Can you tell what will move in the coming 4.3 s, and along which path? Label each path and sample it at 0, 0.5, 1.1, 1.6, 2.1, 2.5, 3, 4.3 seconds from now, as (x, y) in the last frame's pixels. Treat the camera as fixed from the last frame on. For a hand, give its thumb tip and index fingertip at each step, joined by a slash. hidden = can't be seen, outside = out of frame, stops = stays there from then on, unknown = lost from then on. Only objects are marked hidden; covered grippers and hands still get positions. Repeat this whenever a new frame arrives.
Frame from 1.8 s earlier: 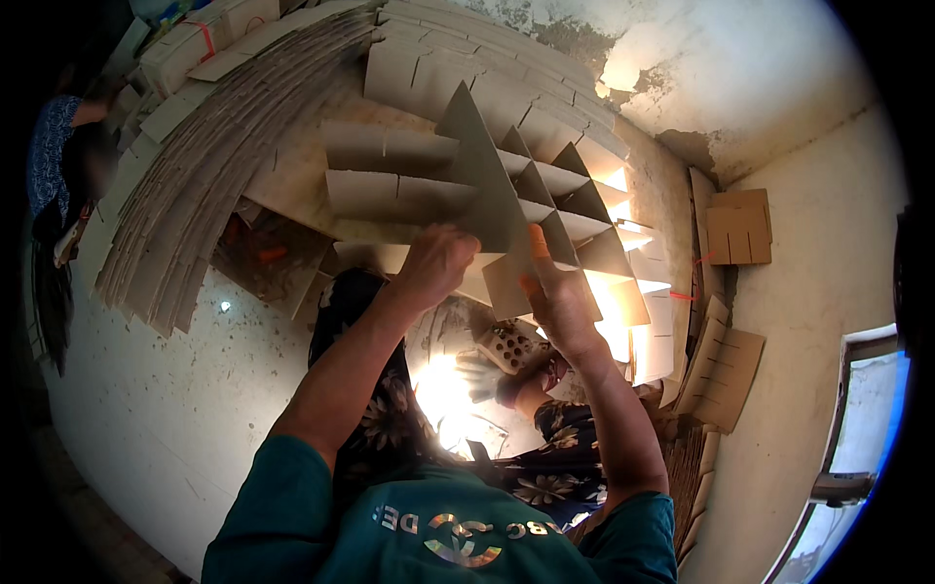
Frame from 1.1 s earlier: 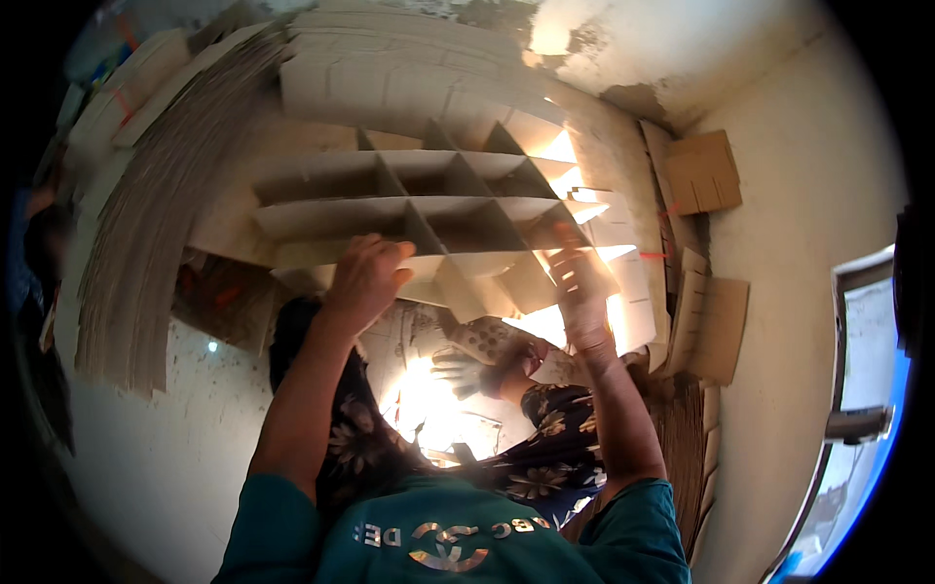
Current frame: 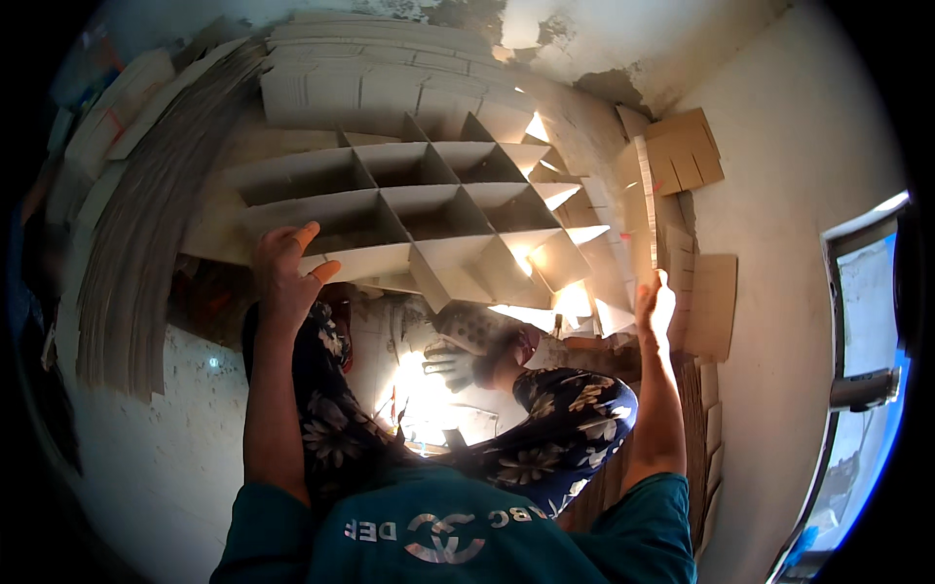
cardboard divider grid: (416, 212) (340, 217) (407, 199) (394, 190) (391, 197) (398, 198) (390, 200) (405, 222)
short slotted cardboard strip: (643, 219) (371, 158) (304, 185) (297, 192) (300, 200) (307, 197) (312, 206) hidden
left hand: (324, 265)/(312, 230) (315, 259)/(312, 244) (320, 259)/(316, 248) (320, 257)/(318, 245) (316, 253)/(319, 242) (317, 249)/(320, 239) (321, 251)/(322, 238) (355, 224)/(361, 211)
right hand: (634, 280)/(646, 267) (438, 241)/(459, 156) (361, 248)/(338, 161) (359, 251)/(333, 178) (349, 248)/(323, 180) (347, 243)/(326, 177) (359, 269)/(339, 206) (471, 230)/(467, 204)

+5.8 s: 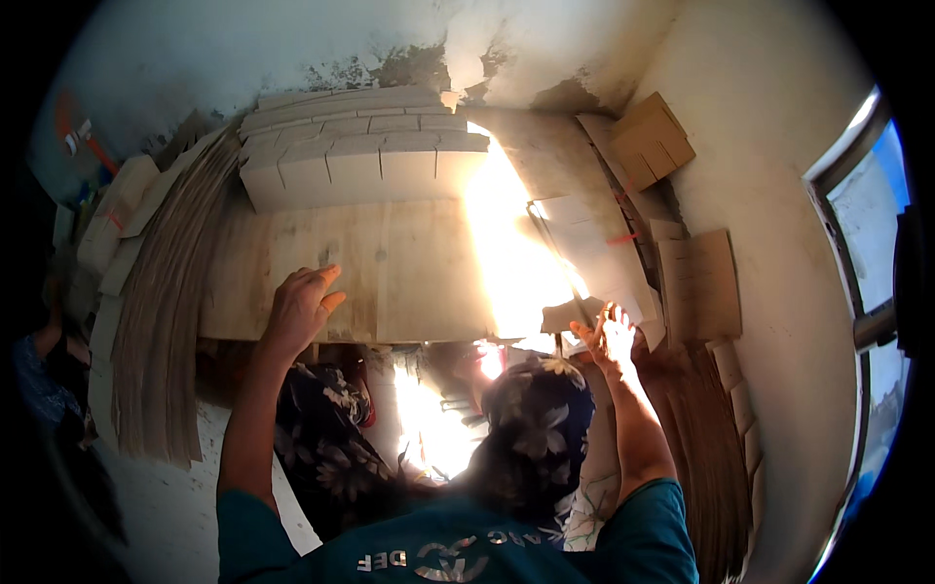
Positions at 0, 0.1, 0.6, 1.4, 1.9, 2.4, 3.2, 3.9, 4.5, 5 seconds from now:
short slotted cardboard strip: (573, 255) (567, 254) (562, 251) (592, 132) (473, 128) (460, 138) (454, 148) (450, 146) (452, 151) (451, 161)
long slotted cardboard strip: (358, 175) (358, 175) (358, 175) (354, 188) (350, 199) (385, 206) (405, 241) (398, 242) (402, 242) (402, 249)
long slotted cardboard strip: hidden hidden hidden hidden (340, 168) (340, 168) (342, 185) (342, 193) (350, 189) (351, 190)
left hand: (339, 296)/(336, 269) (352, 273)/(349, 247) (402, 180)/(403, 144) (394, 179)/(394, 174) (405, 197)/(409, 195) (423, 210)/(428, 206) (397, 178)/(397, 155) (396, 179)/(396, 178) (402, 174)/(407, 169) (412, 175)/(420, 170)
right hand: (576, 326)/(610, 304) (576, 321)/(607, 307) (619, 319)/(625, 321) (595, 249)/(608, 226) (498, 212)/(510, 173) (494, 219)/(498, 178) (476, 226)/(482, 207) (472, 228)/(477, 200) (472, 230)/(481, 197) (477, 235)/(488, 194)

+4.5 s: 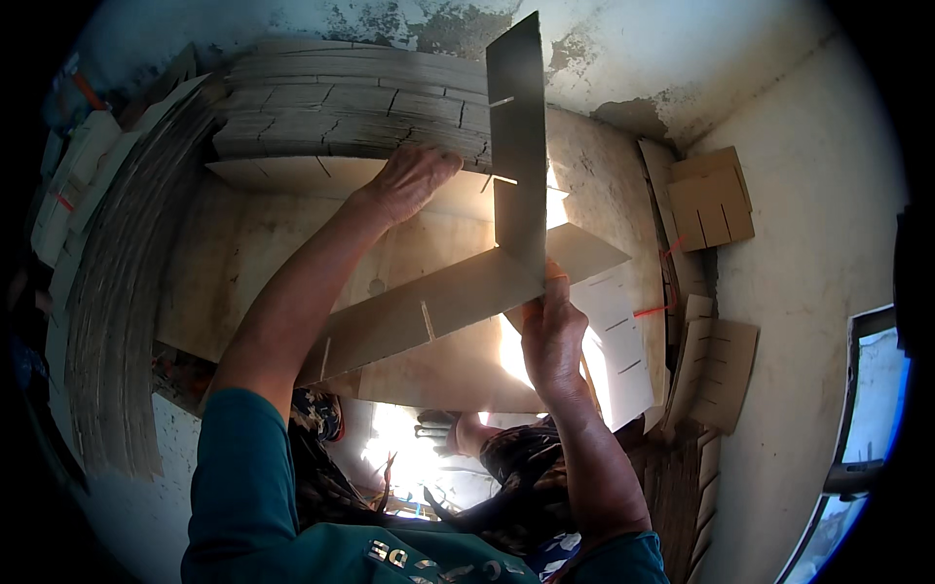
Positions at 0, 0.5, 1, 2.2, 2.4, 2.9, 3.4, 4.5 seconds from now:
short slotted cardboard strip: (520, 172) (514, 185) (524, 192) (511, 211) (509, 212) (509, 240) (515, 267) (516, 314)
long slotted cardboard strip: (431, 304) (429, 311) (434, 312) (423, 340) (422, 344) (426, 356) (427, 383) (403, 377)
long slotted cardboard strip: (362, 178) (365, 187) (412, 227) (412, 282) (412, 286) (413, 297) (415, 317) (402, 322)
long slotted cardboard strip: hidden (342, 162) (342, 162) (355, 172) (359, 176) (365, 182) (360, 213) (380, 276)
left hand: (436, 172)/(444, 167) (453, 184)/(465, 181) (476, 204)/(467, 179) (423, 161)/(427, 160) (427, 165)/(432, 164) (429, 170)/(437, 168) (431, 186)/(448, 175) (374, 369)/(371, 359)
right hand: (520, 287)/(544, 249) (523, 293)/(553, 246) (529, 305)/(548, 258) (524, 331)/(531, 300) (527, 337)/(531, 306) (516, 353)/(534, 312) (523, 375)/(552, 315) (615, 370)/(649, 336)

